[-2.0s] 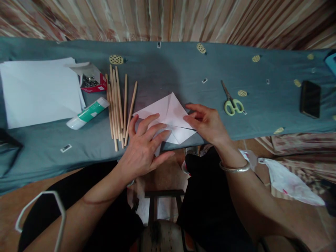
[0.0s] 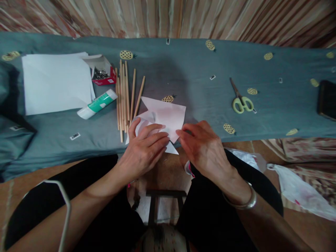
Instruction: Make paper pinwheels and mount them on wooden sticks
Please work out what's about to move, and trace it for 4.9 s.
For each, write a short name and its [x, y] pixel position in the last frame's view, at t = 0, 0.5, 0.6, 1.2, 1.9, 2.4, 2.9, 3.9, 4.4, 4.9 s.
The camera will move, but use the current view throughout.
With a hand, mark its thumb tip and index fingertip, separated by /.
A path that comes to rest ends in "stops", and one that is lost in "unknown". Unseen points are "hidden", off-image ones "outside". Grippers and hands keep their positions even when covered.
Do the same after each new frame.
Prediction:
white paper pinwheel: [161, 126] [159, 128] [159, 128] [161, 124] [161, 124] [161, 123] [161, 123] [160, 122] [161, 121] [164, 120]
left hand: [164, 146]/[173, 142] [151, 136]/[160, 131] [151, 136]/[160, 133] [162, 149]/[171, 143] [161, 154]/[169, 146] [161, 154]/[171, 141] [161, 154]/[172, 140] [162, 152]/[172, 142] [162, 152]/[172, 143] [165, 149]/[173, 138]
right hand: [181, 137]/[176, 137] [178, 139]/[175, 142] [176, 140]/[173, 145] [182, 131]/[178, 126] [173, 134]/[172, 133] [173, 133]/[172, 133] [172, 132]/[172, 133] [169, 134]/[163, 129] [168, 137]/[158, 129] [178, 111]/[178, 97]

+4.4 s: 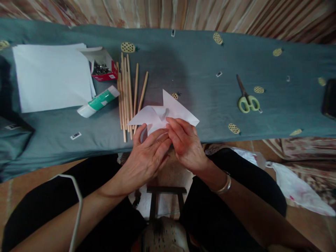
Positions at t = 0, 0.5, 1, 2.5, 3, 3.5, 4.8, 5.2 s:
white paper pinwheel: [165, 120] [169, 119] [183, 110] [182, 110] [183, 109] stops
left hand: [166, 152]/[177, 144] [170, 150]/[178, 138] [172, 145]/[178, 130] [170, 131]/[179, 118] [173, 132]/[182, 113] [171, 127]/[179, 114] [174, 128]/[178, 117] [173, 125]/[176, 112]
right hand: [172, 137]/[162, 128] [183, 110]/[182, 95] [200, 103]/[201, 97] [202, 134]/[191, 122] [200, 139]/[192, 126] [193, 144]/[191, 126] [186, 143]/[185, 127] [187, 138]/[186, 124]

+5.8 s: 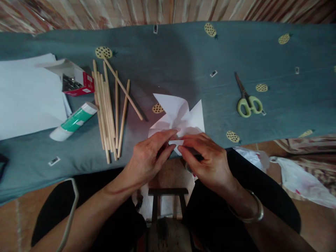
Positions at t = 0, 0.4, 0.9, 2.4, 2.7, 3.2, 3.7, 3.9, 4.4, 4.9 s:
white paper pinwheel: [177, 124] [181, 123] [183, 121] [181, 119] [181, 119] [180, 117] [180, 117] [180, 116] [178, 117] [180, 120]
left hand: [172, 146]/[177, 134] [172, 145]/[180, 133] [172, 144]/[183, 132] [175, 147]/[186, 132] [176, 146]/[187, 127] [175, 144]/[190, 125] [174, 144]/[189, 131] [174, 143]/[188, 131] [174, 143]/[186, 132] [177, 144]/[186, 134]
right hand: [182, 147]/[180, 148] [190, 148]/[187, 148] [191, 138]/[190, 133] [189, 135]/[184, 140] [188, 135]/[184, 140] [193, 132]/[183, 127] [185, 131]/[178, 128] [186, 128]/[178, 128] [185, 129]/[177, 128] [201, 115]/[201, 97]

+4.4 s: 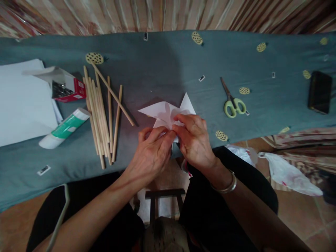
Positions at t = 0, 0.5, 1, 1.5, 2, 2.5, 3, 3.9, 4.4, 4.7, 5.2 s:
white paper pinwheel: [171, 120] [172, 123] [170, 133] [163, 136] [163, 136] [164, 136] [166, 133] [167, 130] stops
left hand: [168, 145]/[178, 135] [170, 146]/[179, 136] [159, 146]/[168, 139] [167, 167]/[177, 160] [163, 163]/[172, 160] [162, 163]/[170, 160] [159, 165]/[173, 155] [164, 165]/[177, 152] [164, 164]/[179, 151] stops
right hand: [177, 132]/[171, 131] [191, 117]/[191, 101] [194, 134]/[189, 124] [192, 153]/[181, 139] [185, 158]/[176, 154] [181, 153]/[176, 152] [178, 148]/[175, 138] [181, 145]/[175, 145] [181, 144]/[174, 143] [181, 144]/[174, 143] [181, 139]/[175, 139]

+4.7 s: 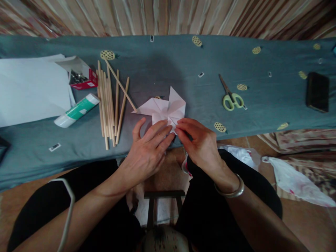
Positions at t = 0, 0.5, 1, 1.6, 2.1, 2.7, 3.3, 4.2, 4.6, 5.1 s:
left hand: [163, 149]/[179, 136] [165, 148]/[178, 135] [164, 148]/[177, 136] [163, 148]/[179, 136] [163, 147]/[176, 137] [163, 147]/[176, 138] [164, 146]/[172, 129] [144, 130]/[155, 136] [144, 135]/[152, 124] [164, 136]/[169, 122]
right hand: [180, 129]/[173, 129] [180, 125]/[175, 126] [180, 126]/[173, 126] [177, 128]/[167, 120] [175, 128]/[167, 120] [170, 131]/[162, 117] [169, 127]/[157, 116] [170, 124]/[158, 120] [174, 126]/[165, 121] [175, 127]/[164, 120]

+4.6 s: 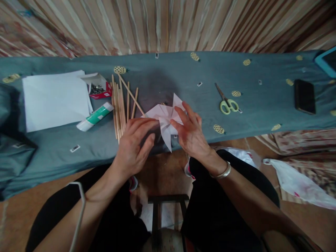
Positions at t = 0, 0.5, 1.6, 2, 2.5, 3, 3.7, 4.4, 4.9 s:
left hand: [154, 135]/[160, 127] [170, 137]/[174, 125] [175, 137]/[176, 130] [175, 137]/[177, 130] [175, 136]/[176, 130] [177, 136]/[176, 131] [170, 132]/[176, 127] [163, 123]/[166, 115] [155, 133]/[151, 122]
right hand: [178, 128]/[169, 124] [179, 129]/[169, 124] [184, 128]/[172, 120] [181, 128]/[170, 120] [181, 128]/[171, 121] [178, 129]/[167, 120] [175, 128]/[167, 124] [170, 138]/[168, 124] [172, 133]/[168, 124]

